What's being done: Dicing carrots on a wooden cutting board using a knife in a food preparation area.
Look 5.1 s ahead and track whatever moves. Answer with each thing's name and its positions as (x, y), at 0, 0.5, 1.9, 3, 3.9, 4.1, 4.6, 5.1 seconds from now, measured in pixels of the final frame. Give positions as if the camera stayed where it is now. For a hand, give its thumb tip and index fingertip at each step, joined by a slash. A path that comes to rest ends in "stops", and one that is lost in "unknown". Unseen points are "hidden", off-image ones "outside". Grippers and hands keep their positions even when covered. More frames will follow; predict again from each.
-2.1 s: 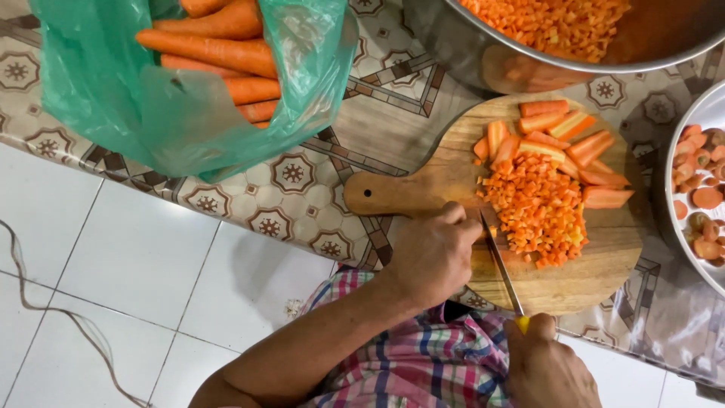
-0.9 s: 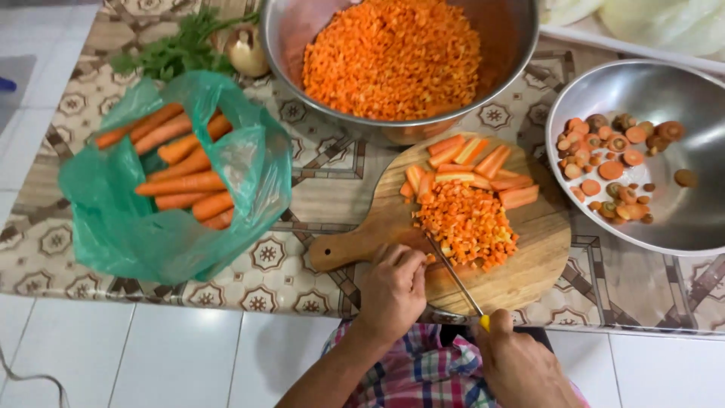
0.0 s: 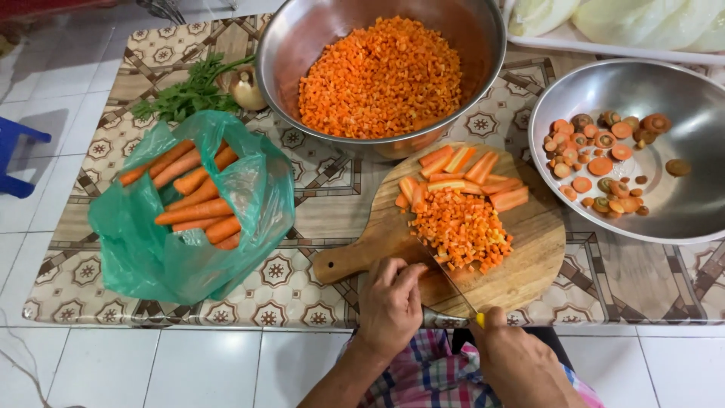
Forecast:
yellow-handled knife: (458, 290) (443, 298) (466, 292) (450, 301) (450, 298) (453, 296) (454, 301) (451, 295)
short carrot piece: (402, 201) (402, 201) (402, 201) (404, 192) (407, 276) (413, 282) (424, 279) (421, 271)
left hand: (412, 280)/(422, 265) (410, 280)/(414, 274) (402, 277)/(403, 265) (405, 198)/(408, 179) (409, 285)/(410, 272) (423, 290)/(419, 272) (428, 287)/(425, 279) (425, 283)/(419, 273)
right hand: (477, 330)/(497, 336) (470, 343)/(478, 342) (485, 338)/(507, 341) (474, 332)/(490, 319) (475, 336)/(490, 335) (477, 332)/(493, 330) (479, 341)/(493, 333) (476, 344)/(493, 338)

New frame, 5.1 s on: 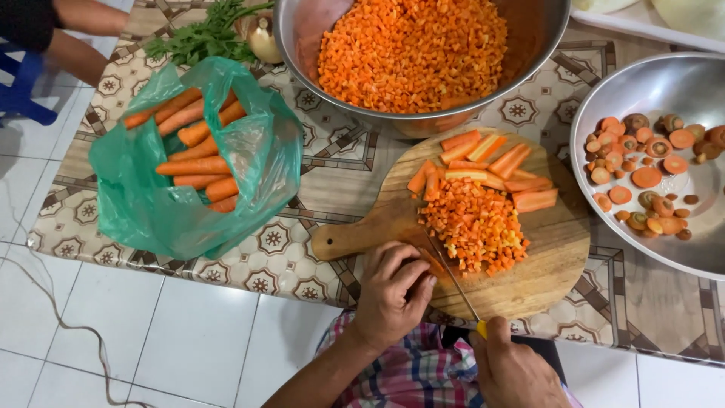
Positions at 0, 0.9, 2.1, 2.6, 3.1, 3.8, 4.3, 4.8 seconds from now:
yellow-handled knife: (461, 290) (459, 301) (463, 308) (473, 295) (471, 293) (471, 300) (450, 285) (473, 284)
left hand: (433, 279)/(428, 268) (430, 279)/(426, 264) (428, 279)/(422, 265) (439, 272)/(426, 264) (422, 269)/(428, 256) (421, 272)/(425, 268) stops
right hand: (478, 345)/(498, 342) (471, 347)/(497, 352) (476, 354)/(504, 362) (486, 352)/(514, 352) (487, 350)/(516, 353) (482, 350)/(514, 357) (467, 329)/(488, 345) (488, 337)/(512, 351)

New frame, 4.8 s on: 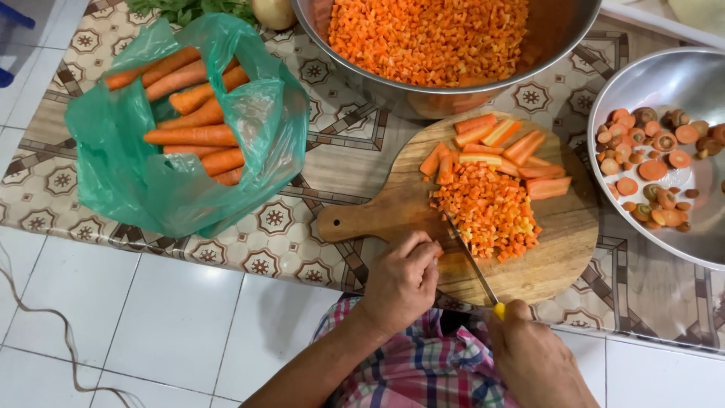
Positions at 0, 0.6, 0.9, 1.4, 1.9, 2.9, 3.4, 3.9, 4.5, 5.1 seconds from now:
yellow-handled knife: (477, 270) (471, 271) (473, 274) (461, 280) (473, 281) (456, 282) (455, 287) (479, 271) (467, 278) (484, 263)
carrot wedge: (445, 169) (445, 169) (445, 169) (445, 169) (445, 169) (445, 169) (445, 169) (445, 169) (444, 165) (443, 193)
left hand: (431, 261)/(439, 248) (430, 261)/(436, 253) (429, 259)/(435, 253) (428, 259)/(433, 256) (429, 258)/(431, 255) (429, 260)/(428, 256) (430, 258)/(430, 256) (438, 195)/(443, 194) (439, 179)/(441, 158) (428, 193)/(426, 185)
right hand: (492, 321)/(515, 334) (485, 318)/(506, 337) (485, 324)/(506, 339) (478, 333)/(502, 331) (487, 331)/(510, 323) (475, 336)/(498, 330) (473, 334)/(496, 328) (495, 323)/(509, 328) (481, 317)/(500, 317) (501, 313)/(517, 323)

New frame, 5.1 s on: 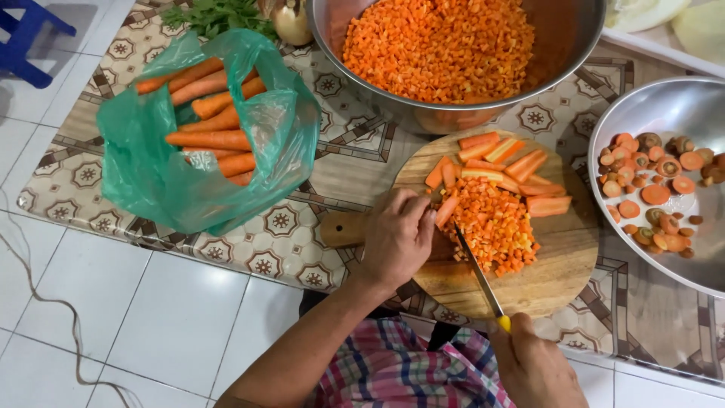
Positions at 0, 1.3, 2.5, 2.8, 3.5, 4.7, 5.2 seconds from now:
yellow-handled knife: (484, 282) (495, 276) (460, 295) (460, 296) (463, 292) (474, 281) (472, 291)
carrot wedge: (445, 211) hidden (425, 267) (422, 264) (415, 263) (425, 257) (433, 259)
left hand: (431, 211)/(429, 203) (474, 276)/(478, 250) (426, 274)/(424, 260) (424, 273)/(420, 256) (420, 270)/(415, 257) (434, 268)/(421, 245) (421, 271)/(432, 259)
right hand: (498, 333)/(514, 344) (502, 314)/(531, 327) (475, 346)/(493, 353) (470, 350)/(495, 354) (468, 342)/(487, 352) (480, 334)/(496, 347) (484, 339)/(507, 350)

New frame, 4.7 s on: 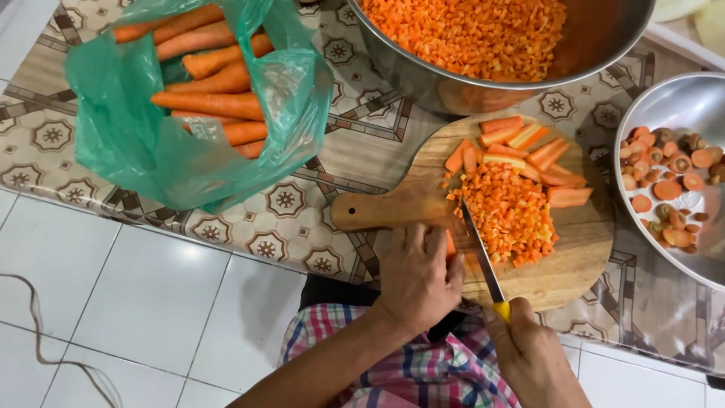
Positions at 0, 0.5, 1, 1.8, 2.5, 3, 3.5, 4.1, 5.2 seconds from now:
yellow-handled knife: (487, 269) (481, 278) (484, 279) (478, 281) (477, 279) (483, 277) (474, 283) (465, 290) (492, 258)
left hand: (457, 254)/(446, 230) (441, 258)/(454, 246) (447, 254)/(455, 247) (439, 247)/(439, 257) (437, 251)/(444, 245) (432, 252)/(438, 252) (434, 251)/(436, 247) (432, 254)/(431, 254) (470, 170)/(465, 151)
right hand: (492, 322)/(508, 335) (493, 326)/(514, 337) (497, 330)/(520, 335) (490, 332)/(514, 342) (489, 331)/(514, 336) (494, 327)/(520, 337) (488, 329)/(515, 341) (478, 339)/(507, 344) (500, 307)/(518, 305)

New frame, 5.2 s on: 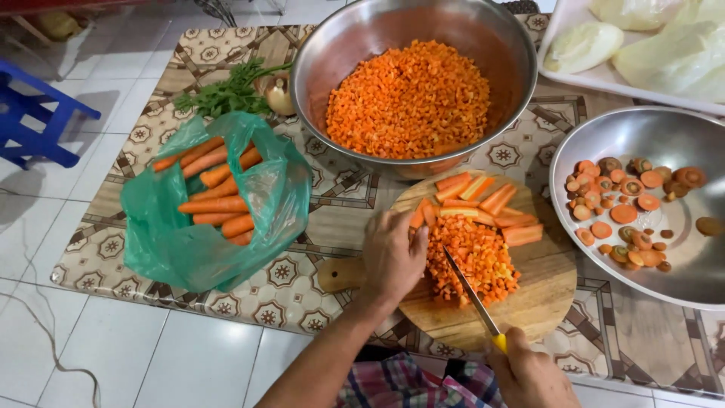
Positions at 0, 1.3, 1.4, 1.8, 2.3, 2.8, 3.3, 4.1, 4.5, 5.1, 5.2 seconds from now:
yellow-handled knife: (478, 304) (504, 300) (502, 300) (512, 303) (505, 304) (466, 333) (473, 323) (458, 333) (467, 330) (448, 322) (447, 322)
carrot stick: (418, 216) (416, 217) (423, 214) hidden hidden hidden (393, 261) (393, 274) (393, 280) (401, 295) (399, 291)
flat carrot slice: (429, 214) (428, 214) (427, 214) (501, 222) (494, 209) (470, 221) stops
left hand: (424, 227)/(416, 212) (407, 214)/(412, 209) (419, 209)/(421, 211) (493, 208)/(494, 218) (496, 202)/(502, 194) (455, 202)/(459, 186) (403, 289)/(404, 277) (395, 271)/(396, 268) (401, 292)/(398, 294) (408, 303)/(405, 288) (406, 303)/(404, 285)
right hand: (493, 354)/(513, 350) (513, 346)/(533, 359) (512, 348)/(532, 357) (521, 354)/(541, 351) (517, 358)/(538, 354) (481, 366)/(497, 364) (480, 347)/(499, 337) (488, 388)/(499, 370) (489, 375)/(503, 369) (464, 372)/(484, 373) (461, 375)/(483, 373)

